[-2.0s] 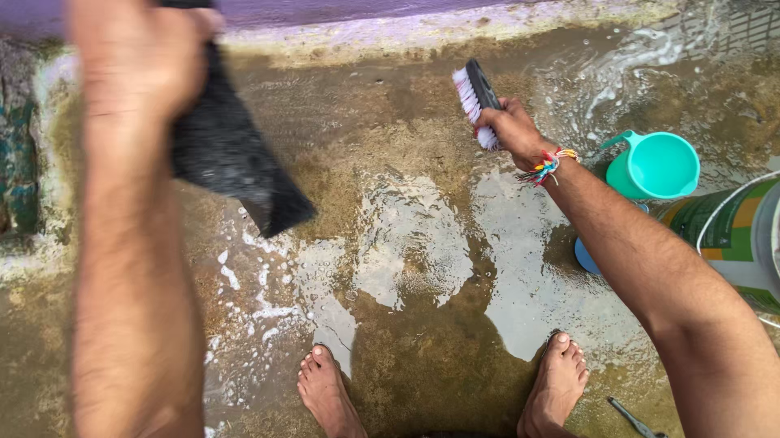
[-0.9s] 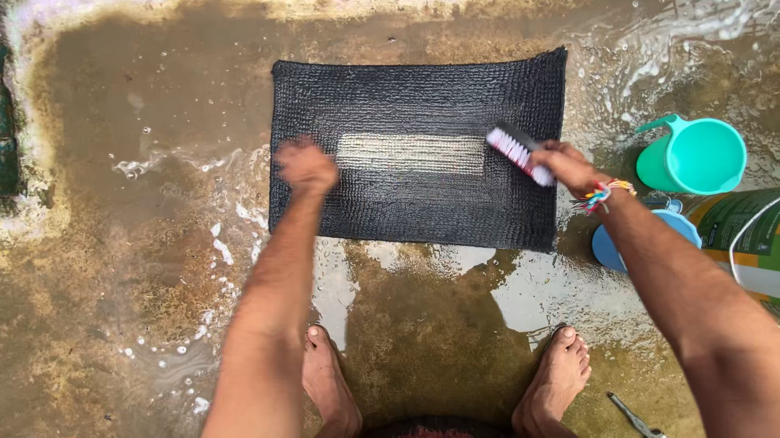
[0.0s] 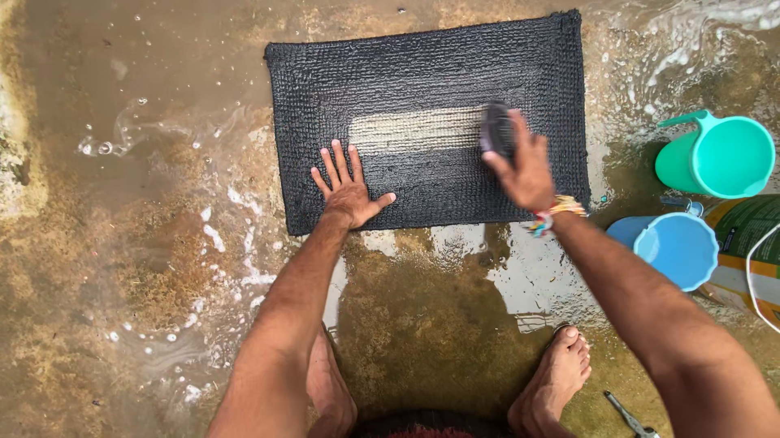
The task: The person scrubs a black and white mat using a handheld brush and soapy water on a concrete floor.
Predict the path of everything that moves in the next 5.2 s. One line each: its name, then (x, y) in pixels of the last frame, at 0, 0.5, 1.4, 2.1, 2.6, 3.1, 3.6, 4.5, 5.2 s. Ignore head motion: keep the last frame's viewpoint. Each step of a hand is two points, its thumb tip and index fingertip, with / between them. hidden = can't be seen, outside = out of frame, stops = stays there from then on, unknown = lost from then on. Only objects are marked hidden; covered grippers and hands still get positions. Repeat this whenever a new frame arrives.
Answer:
black handheld scrub brush: (497, 136) (460, 126) (501, 82) (418, 72) (609, 56) (452, 115) (377, 166) (543, 169) (540, 131)
left hand: (397, 200)/(349, 147) (396, 222)/(351, 150) (398, 219)/(353, 147) (396, 218)/(352, 147) (400, 216)/(356, 146) (396, 221)/(353, 149) (391, 222)/(353, 157) (368, 183)/(352, 145) (304, 181)/(330, 146)
right hand: (487, 159)/(517, 117) (462, 153)/(458, 126) (483, 110)/(502, 86) (419, 108)/(433, 104) (573, 71)/(608, 32) (454, 143)/(459, 119) (395, 198)/(392, 164) (518, 197)/(542, 171) (510, 162)/(540, 131)

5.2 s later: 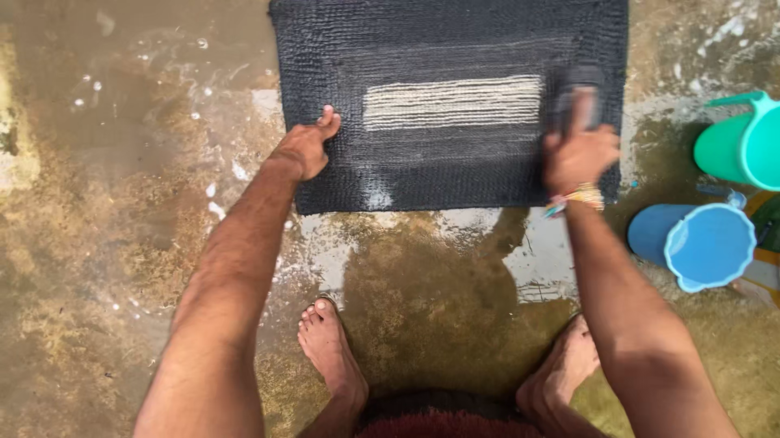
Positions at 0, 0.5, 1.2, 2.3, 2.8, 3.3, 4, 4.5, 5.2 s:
black handheld scrub brush: (578, 105) (368, 174) (433, 148) (430, 124) (415, 103) (472, 97) (521, 29) (518, 25) (469, 28)
left hand: (312, 161)/(339, 120) (331, 129)/(330, 129) (333, 120)/(340, 135) (457, 147)/(403, 101) (432, 128)/(426, 84) (451, 113)/(471, 74) (515, 58)/(549, 8) (526, 54)/(513, 9) (493, 66)/(491, 15)
right hand: (540, 138)/(578, 104) (394, 210)/(395, 186) (433, 183)/(432, 139) (479, 174)/(516, 104) (478, 192)/(522, 103) (478, 193)/(524, 100) (475, 179)/(519, 85) (486, 164)/(523, 90) (472, 187)/(525, 96)

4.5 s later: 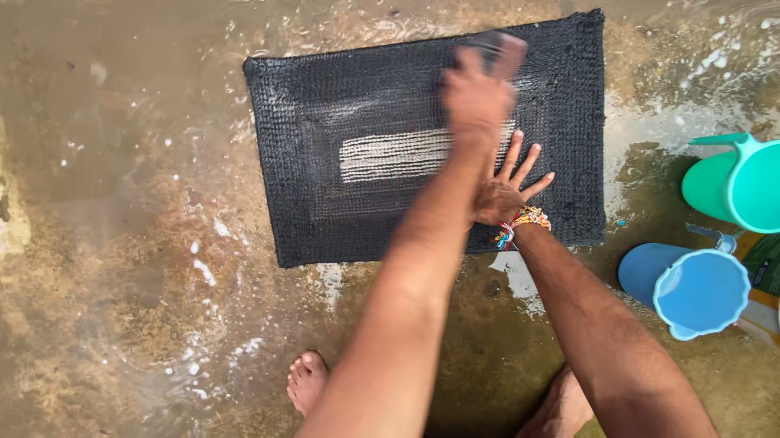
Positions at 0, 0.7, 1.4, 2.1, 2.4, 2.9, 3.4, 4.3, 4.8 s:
black handheld scrub brush: (491, 62) (439, 70) (401, 118) (444, 208) (263, 203) (441, 227) (368, 233) (417, 134) (350, 109)
left hand: (501, 91)/(486, 47) (467, 105)/(460, 58) (419, 137)/(410, 102) (447, 219)/(448, 186) (308, 207)/(282, 179) (461, 246)/(436, 203) (342, 186)/(306, 155) (369, 229)/(309, 156) (370, 231)/(311, 157)
right hand: (467, 197)/(498, 129) (451, 225)/(501, 134) (455, 229)/(496, 131) (461, 230)/(488, 140) (460, 226)/(489, 140) (467, 206)/(478, 164) (371, 265)/(361, 218) (432, 165)/(438, 124) (365, 141)/(347, 107)

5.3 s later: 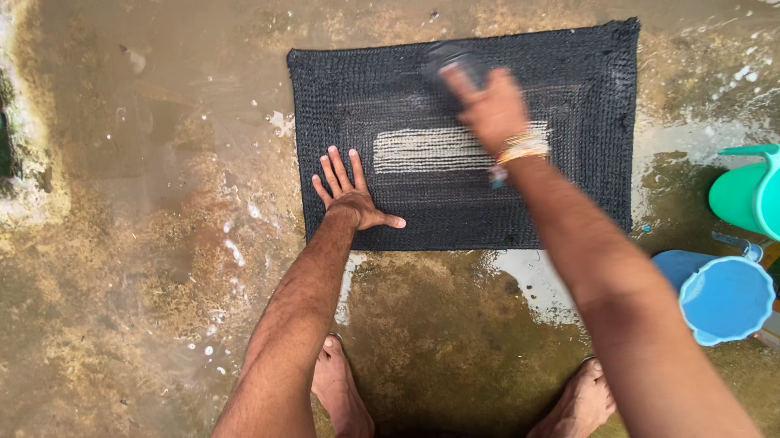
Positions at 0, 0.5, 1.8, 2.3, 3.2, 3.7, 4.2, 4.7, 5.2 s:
black handheld scrub brush: (457, 75) (410, 87) (549, 121) (638, 145) (478, 216) (626, 170) (461, 176) (373, 178) (559, 95)
left hand: (402, 223)/(349, 151) (402, 223)/(348, 151) (400, 223)/(344, 150) (397, 223)/(344, 148) (373, 245)/(337, 150) (335, 249)/(361, 156) (334, 251)/(355, 157) (336, 249)/(341, 147) (334, 244)/(339, 152)
right hand: (469, 120)/(450, 80) (414, 131)/(400, 83) (521, 162)/(553, 117) (606, 167)/(653, 130) (454, 247)/(476, 214) (579, 190)/(627, 157) (457, 216)/(477, 204) (378, 219)/(370, 175) (525, 127)/(570, 88)

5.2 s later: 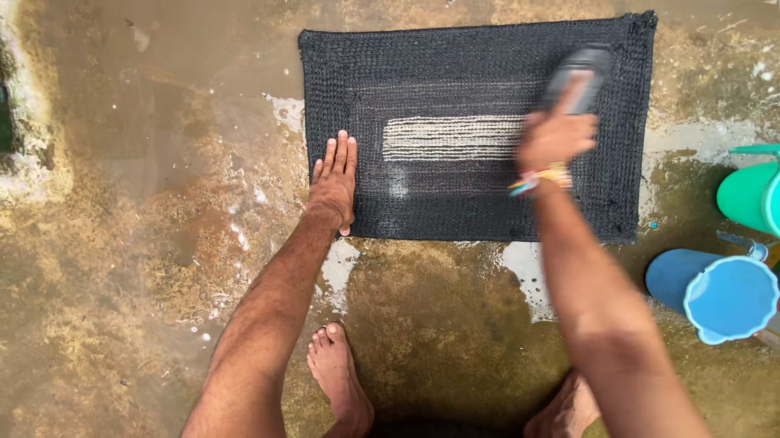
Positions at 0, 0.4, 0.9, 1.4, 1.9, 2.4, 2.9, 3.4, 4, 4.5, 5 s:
black handheld scrub brush: (578, 83) (541, 61) (350, 88) (534, 46) (653, 58) (411, 123) (406, 142) (607, 118) (646, 150) (557, 177) (361, 227)
left hand: (344, 231)/(352, 137) (345, 230)/(351, 138) (345, 228)/(350, 140) (346, 229)/(351, 136) (348, 231)/(352, 133) (346, 235)/(352, 137) (342, 230)/(346, 131) (341, 232)/(350, 133) (341, 233)/(349, 132) (340, 235)/(347, 132) (315, 174)/(351, 131)
right hand: (541, 116)/(591, 75) (532, 105)/(546, 79) (365, 126)/(349, 79) (508, 91)/(543, 53) (622, 105)/(672, 48) (420, 167)/(415, 122) (410, 188)/(414, 163) (577, 155)/(621, 108) (616, 184)/(666, 140) (540, 213)/(565, 163) (363, 267)/(359, 220)

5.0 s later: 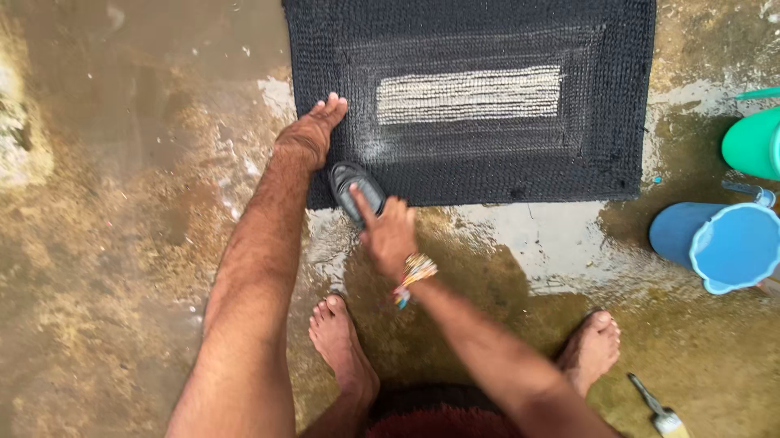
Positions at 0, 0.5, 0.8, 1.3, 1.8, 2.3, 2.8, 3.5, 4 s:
black handheld scrub brush: (358, 195) (375, 150) (494, 99) (339, 175) (354, 162) (562, 51) (521, 133) (531, 145) (395, 144)
left hand: (309, 141)/(345, 95) (340, 111)/(340, 105) (341, 108)/(335, 110) (328, 119)/(346, 107) (343, 84)/(331, 110) (344, 91)/(335, 113) (352, 104)/(336, 105) (363, 180)/(342, 87) (370, 179)/(344, 94)
right hand: (362, 235)/(357, 188) (389, 194)/(388, 145) (486, 159)/(498, 147) (350, 212)/(327, 168) (363, 187)/(371, 160) (515, 98)/(543, 63) (506, 168)/(524, 134) (518, 185)/(537, 133) (400, 192)/(407, 132)

